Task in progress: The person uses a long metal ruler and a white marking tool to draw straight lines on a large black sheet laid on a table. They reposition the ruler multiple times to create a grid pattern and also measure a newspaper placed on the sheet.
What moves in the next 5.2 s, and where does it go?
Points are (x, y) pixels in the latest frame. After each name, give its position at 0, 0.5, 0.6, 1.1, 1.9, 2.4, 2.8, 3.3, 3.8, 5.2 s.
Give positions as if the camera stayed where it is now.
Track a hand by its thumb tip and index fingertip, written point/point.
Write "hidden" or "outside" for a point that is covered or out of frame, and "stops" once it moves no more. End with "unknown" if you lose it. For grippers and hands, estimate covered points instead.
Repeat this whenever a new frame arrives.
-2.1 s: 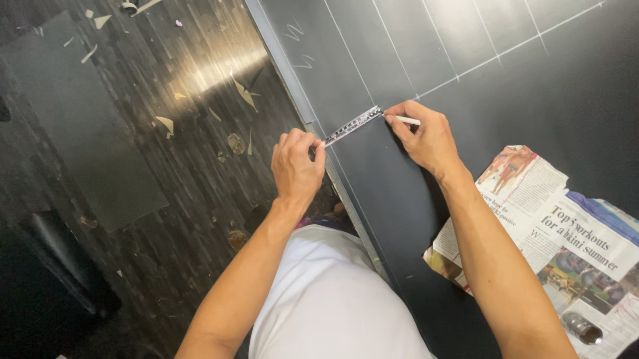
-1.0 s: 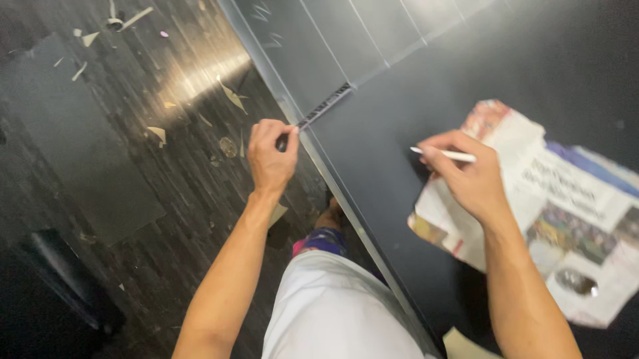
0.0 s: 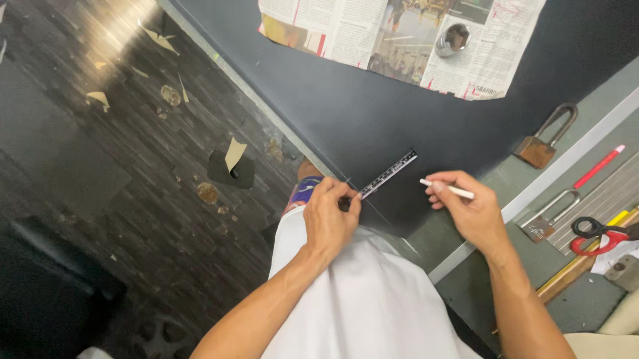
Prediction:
metal tape measure: (382, 177) (386, 174) (386, 176) (384, 177) (384, 181) (381, 179) (381, 179) (381, 181) (381, 185) outside
white marking pencil: (449, 189) (451, 167) (449, 168) (449, 165) (451, 163) (447, 166) (443, 165) (441, 168) (440, 169) (464, 169)
left hand: (358, 193)/(353, 195) (360, 195)/(355, 197) (361, 195)/(355, 198) (360, 199)/(356, 199) (356, 204)/(355, 200) (356, 202)/(354, 201) (355, 202)/(354, 200) (354, 204)/(352, 202) (355, 208)/(353, 205) outside
right hand: (437, 183)/(429, 178) (436, 166)/(430, 161) (434, 165)/(429, 159) (434, 164)/(427, 156) (436, 162)/(429, 156) (430, 168)/(426, 159) (427, 166)/(424, 161) (426, 167)/(424, 164) (427, 169)/(426, 166) (450, 164)/(447, 160)

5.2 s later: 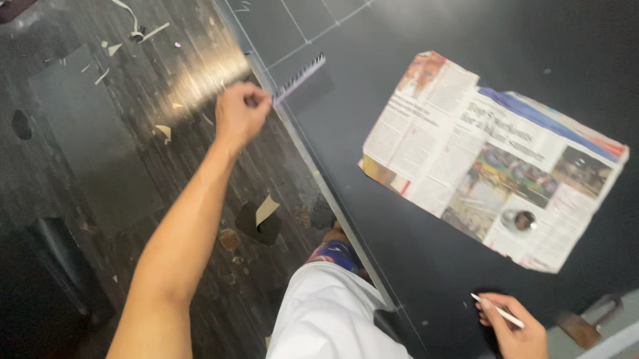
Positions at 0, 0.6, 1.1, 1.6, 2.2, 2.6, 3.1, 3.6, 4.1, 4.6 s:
metal tape measure: (295, 83) (290, 63) (290, 66) (288, 68) (290, 69) (281, 63) (290, 61) (394, 167) (367, 44) (344, 32)
white marking pencil: (500, 312) (518, 303) (500, 282) (496, 279) (483, 276) (472, 273) (484, 288) (402, 191) (442, 19) (378, 16)
left hand: (268, 101)/(267, 98) (265, 78)/(266, 75) (266, 81)/(266, 78) (264, 84)/(264, 82) (265, 82)/(264, 79) (259, 76)/(257, 74) (269, 81)/(269, 78) (366, 166)/(368, 159) (282, 101)/(277, 100) (282, 96)/(276, 98)
right hand: (487, 302)/(483, 296) (505, 290)/(505, 293) (486, 270)/(486, 271) (482, 267)/(483, 265) (468, 267)/(468, 261) (463, 264)/(459, 256) (475, 273)/(465, 260) (392, 178)/(389, 173) (425, 15)/(421, 26) (362, 42)/(359, 24)

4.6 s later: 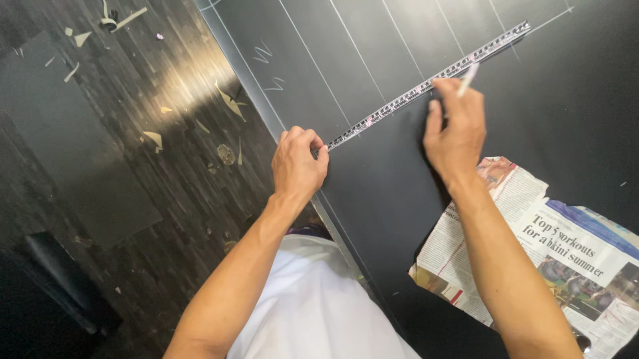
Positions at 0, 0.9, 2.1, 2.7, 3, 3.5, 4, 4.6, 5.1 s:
metal tape measure: (419, 90) (432, 100) (412, 102) stops
white marking pencil: (467, 80) (447, 114) (564, 54) (554, 44) (551, 45) (552, 44) (508, 71) (510, 75) (508, 69)
right hand: (438, 104)/(440, 84) (425, 129)/(423, 105) (555, 41)/(544, 44) (537, 38)/(530, 44) (534, 38)/(530, 44) (534, 40)/(530, 46) (496, 67)/(489, 65) (493, 69)/(489, 70) (490, 69)/(488, 69)

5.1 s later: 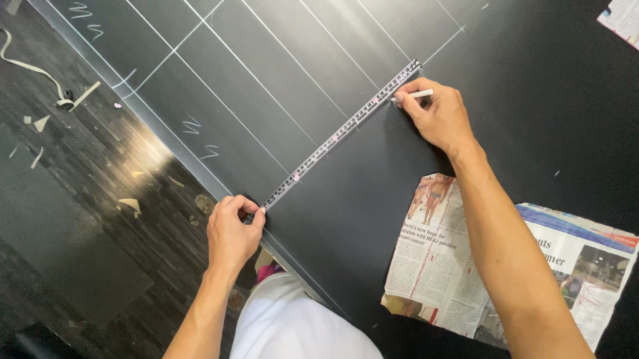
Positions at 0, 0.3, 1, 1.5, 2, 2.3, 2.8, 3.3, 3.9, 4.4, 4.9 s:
metal tape measure: (339, 136) (339, 141) (341, 141) (342, 141) (339, 145) (340, 144) (341, 142) (339, 144) (344, 143) (340, 134) (528, 340)
white marking pencil: (415, 95) (407, 104) (382, 128) (380, 129) (373, 143) (351, 159) (349, 159) (351, 160) (351, 157) (452, 273) outside
left hand: (263, 212)/(254, 214) (265, 213)/(255, 216) (264, 214)/(255, 216) (265, 214)/(255, 217) (265, 217)/(255, 219) (265, 217)/(256, 220) (266, 217)/(256, 220) (267, 218)/(258, 221) (271, 212)/(262, 214) (264, 203)/(255, 207) outside
right hand: (399, 98)/(399, 97) (391, 106)/(391, 104) (368, 130)/(366, 124) (367, 131)/(367, 126) (356, 143)/(356, 140) (337, 160)/(334, 152) (336, 162)/(332, 155) (334, 163)/(334, 157) (337, 159)/(337, 153) (439, 270)/(435, 259) outside

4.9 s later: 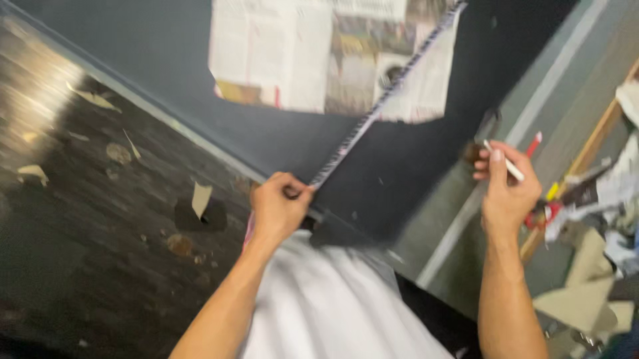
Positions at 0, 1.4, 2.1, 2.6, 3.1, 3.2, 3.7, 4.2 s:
metal tape measure: (382, 103) (431, 160) (420, 159) (426, 157) (426, 160) (426, 158) (421, 164) (419, 163)
white marking pencil: (505, 163) (513, 145) hidden hidden hidden hidden (520, 99) (510, 91)
newspaper sheet: (334, 50) (334, 50) hidden hidden (367, 69) stops
left hand: (308, 187)/(300, 190) (365, 239)/(358, 245) (362, 235)/(356, 239) (360, 231)/(354, 235) (357, 236)/(352, 240) (357, 237)/(351, 241) (360, 240)/(354, 244) (363, 238)/(357, 244)
right hand: (497, 153)/(493, 146) (500, 134)/(493, 126) unknown

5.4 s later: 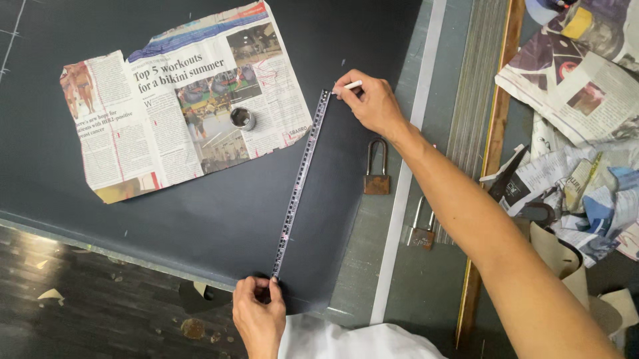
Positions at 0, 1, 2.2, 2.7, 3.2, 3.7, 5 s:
white marking pencil: (348, 87) (355, 88) (349, 89) (349, 126) (345, 124) (342, 124) (330, 160)
right hand: (341, 88)/(338, 87) (344, 91)/(344, 91) (336, 88)/(336, 89) (337, 129)/(333, 127) (334, 128)/(331, 127) (333, 129)/(331, 127) (319, 166)/(316, 162)

